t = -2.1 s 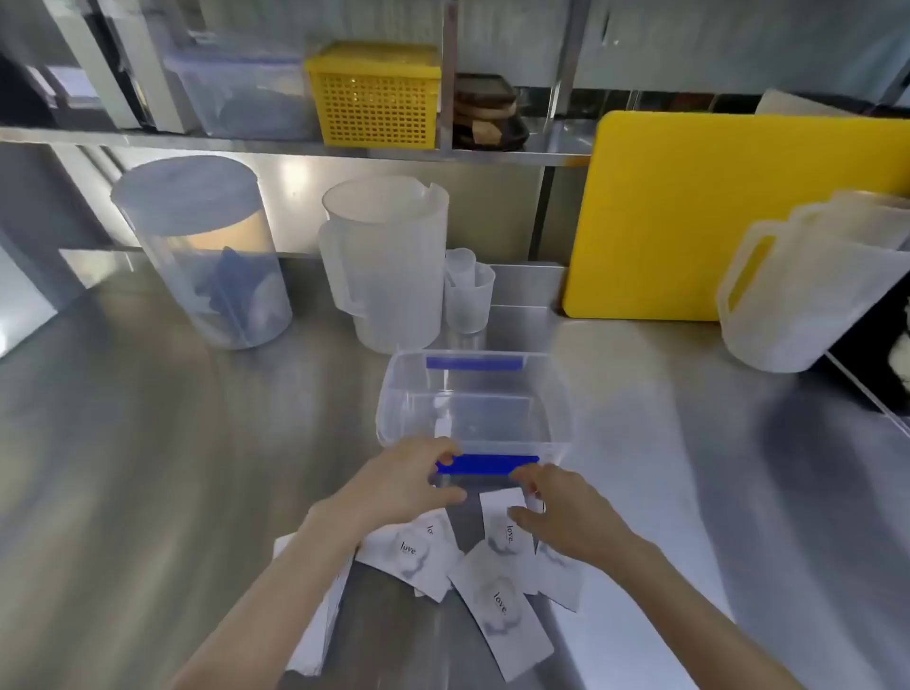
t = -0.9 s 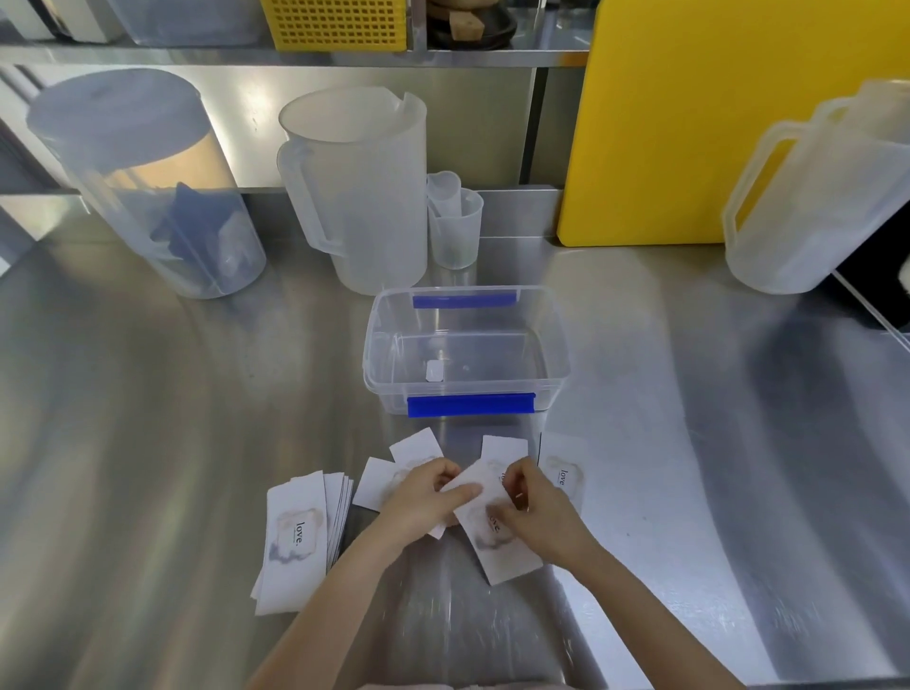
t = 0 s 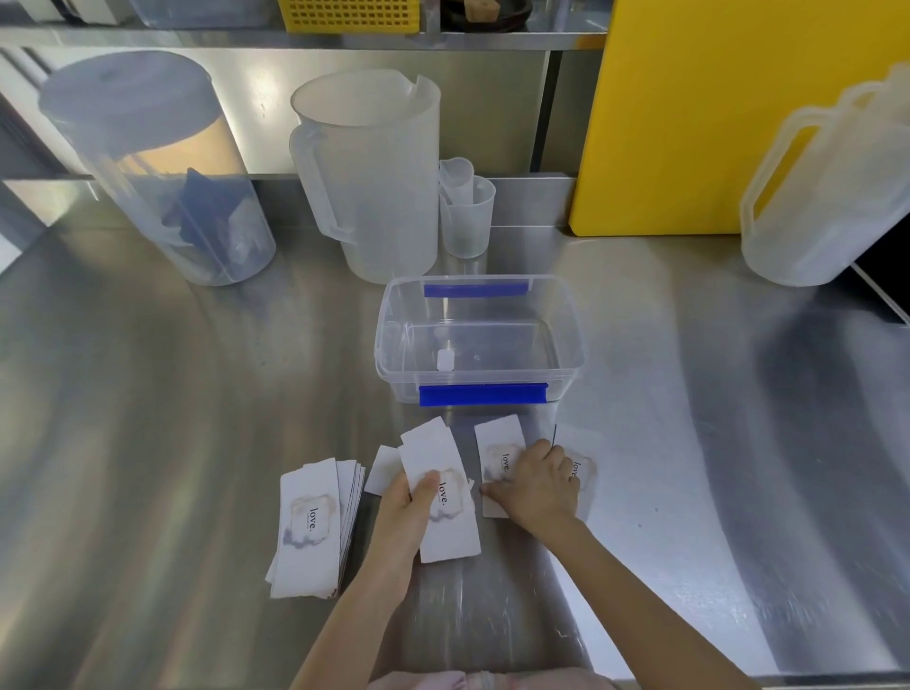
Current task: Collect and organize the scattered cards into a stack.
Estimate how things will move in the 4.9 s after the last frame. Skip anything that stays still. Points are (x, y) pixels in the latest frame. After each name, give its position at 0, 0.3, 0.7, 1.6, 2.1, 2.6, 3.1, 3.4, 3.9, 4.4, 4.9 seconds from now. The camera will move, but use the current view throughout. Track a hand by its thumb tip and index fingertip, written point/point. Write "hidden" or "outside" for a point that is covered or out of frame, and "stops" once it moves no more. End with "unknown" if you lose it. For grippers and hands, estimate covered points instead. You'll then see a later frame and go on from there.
white 'love' card: (502, 461) (503, 458) (474, 481) (473, 484) (452, 495) hidden hidden hidden hidden hidden hidden
white 'love' card: (577, 465) (577, 465) (577, 465) (577, 465) (494, 480) (389, 482) (316, 495) (315, 496) hidden hidden hidden
white 'love' card: (385, 471) (385, 471) (385, 471) (385, 471) (385, 471) (385, 471) (385, 471) (406, 446) (351, 485) (339, 484) (381, 493)
white 'love' card: (427, 443) (427, 443) (427, 443) (427, 443) (427, 443) (427, 443) (427, 443) (427, 443) (427, 443) (427, 443) (459, 464)
left hand: (434, 473)/(444, 465) (426, 472)/(435, 461) (459, 465)/(453, 449) (453, 468)/(449, 453) (450, 467)/(452, 449) (390, 462)/(396, 444) (346, 466)/(358, 451) (349, 469)/(359, 453) (363, 459)/(372, 445) (345, 464)/(357, 451) (379, 475)/(383, 461)
right hand: (484, 479)/(530, 447) (496, 466)/(513, 450) (475, 489)/(485, 476) (559, 474)/(595, 464) (477, 473)/(493, 457) (454, 450)/(445, 456) (415, 483)/(425, 447) (414, 443)/(429, 426) (370, 459)/(381, 474) (419, 482)/(459, 447) (457, 464)/(467, 448)

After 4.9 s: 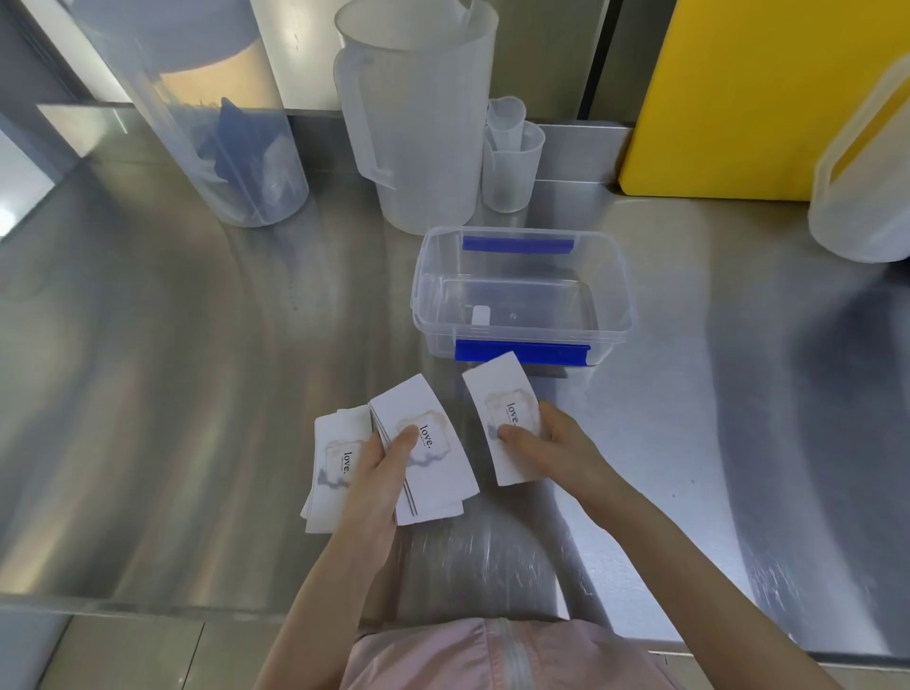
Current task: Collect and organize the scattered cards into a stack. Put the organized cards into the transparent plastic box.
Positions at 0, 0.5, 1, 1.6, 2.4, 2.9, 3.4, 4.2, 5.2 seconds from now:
stack of white cards: (337, 468) (337, 468) (337, 468) (337, 468) (337, 468) (337, 468) (337, 468) (362, 472) (494, 432)
white 'love' card: (508, 417) (458, 445) hidden hidden hidden hidden hidden hidden hidden
left hand: (415, 425)/(418, 411) (459, 432)/(471, 416) (501, 464)/(500, 439) (496, 465)/(490, 439) (485, 444)/(477, 430) (412, 401)/(396, 393) (341, 419)/(337, 422) (374, 429)/(378, 446) (499, 483)/(449, 381)
right hand: (495, 419)/(505, 405) (451, 457)/(467, 432) (532, 470)/(526, 439) (544, 464)/(555, 424) (535, 464)/(544, 443) (454, 428)/(465, 416) (361, 466)/(385, 446) (379, 488)/(375, 459) (500, 474)/(489, 381)

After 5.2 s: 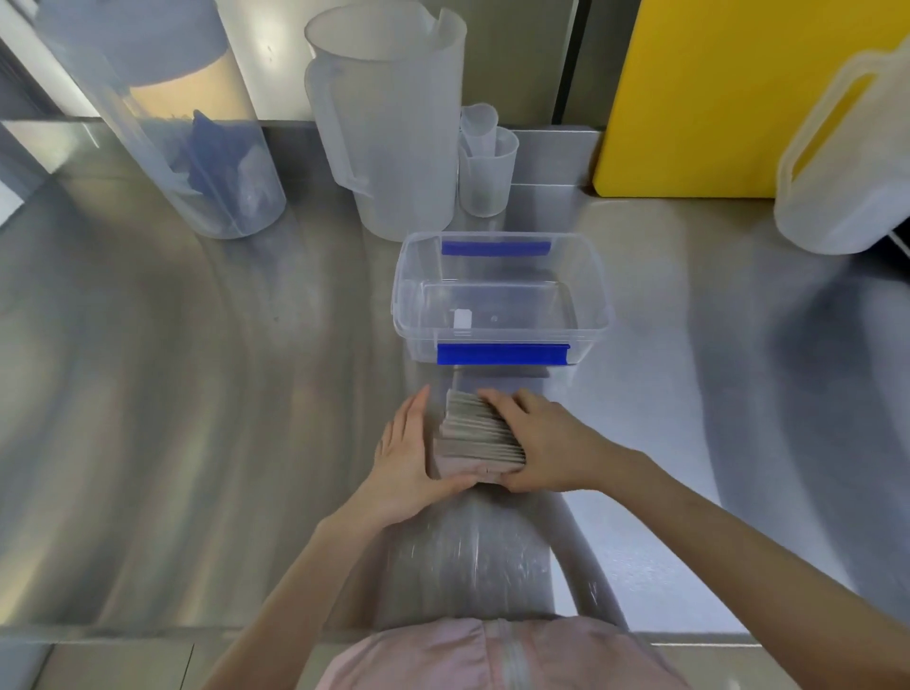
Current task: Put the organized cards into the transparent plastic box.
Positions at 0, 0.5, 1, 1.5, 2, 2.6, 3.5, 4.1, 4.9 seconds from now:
stack of white cards: (478, 434) (493, 445) (499, 450) (505, 445) (507, 441) (509, 423) (508, 404) (469, 280) (426, 284)
left hand: (484, 484)/(432, 385) (481, 480)/(444, 383) (482, 485)/(442, 394) (488, 483)/(448, 392) (494, 479)/(462, 402) (489, 438)/(459, 380) (498, 385)/(474, 360) (449, 257)/(444, 248) (402, 269)/(395, 255)
right hand: (486, 475)/(471, 383) (501, 442)/(525, 362) (508, 498)/(534, 398) (512, 480)/(512, 418) (519, 483)/(530, 407) (518, 460)/(526, 401) (494, 388)/(499, 385) (456, 273)/(464, 272) (409, 277)/(431, 296)

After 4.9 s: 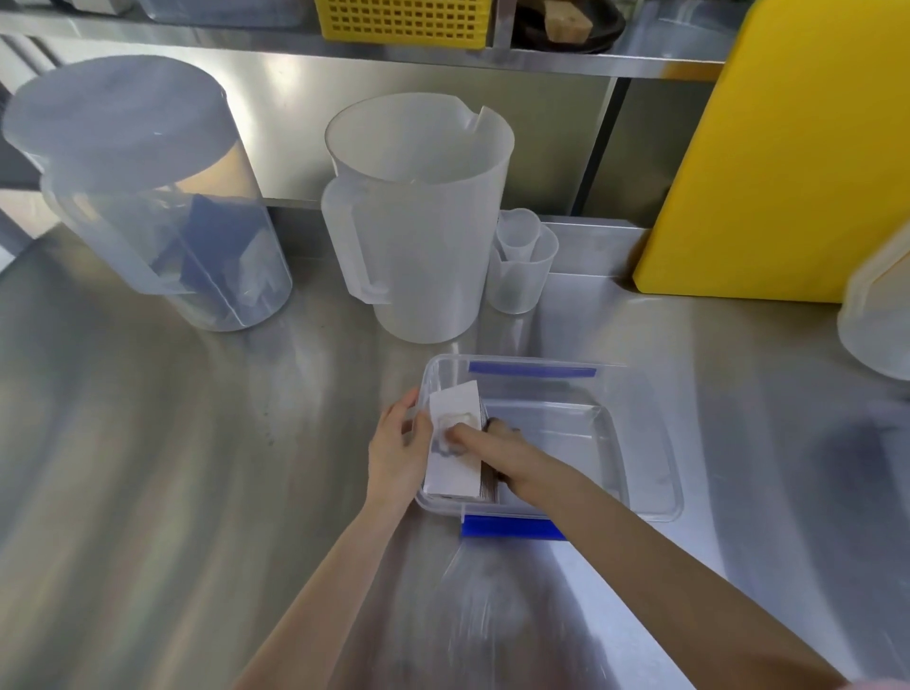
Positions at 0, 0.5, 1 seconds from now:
right hand: (434, 424)/(454, 425) (452, 420)/(460, 432) (456, 417)/(466, 417)

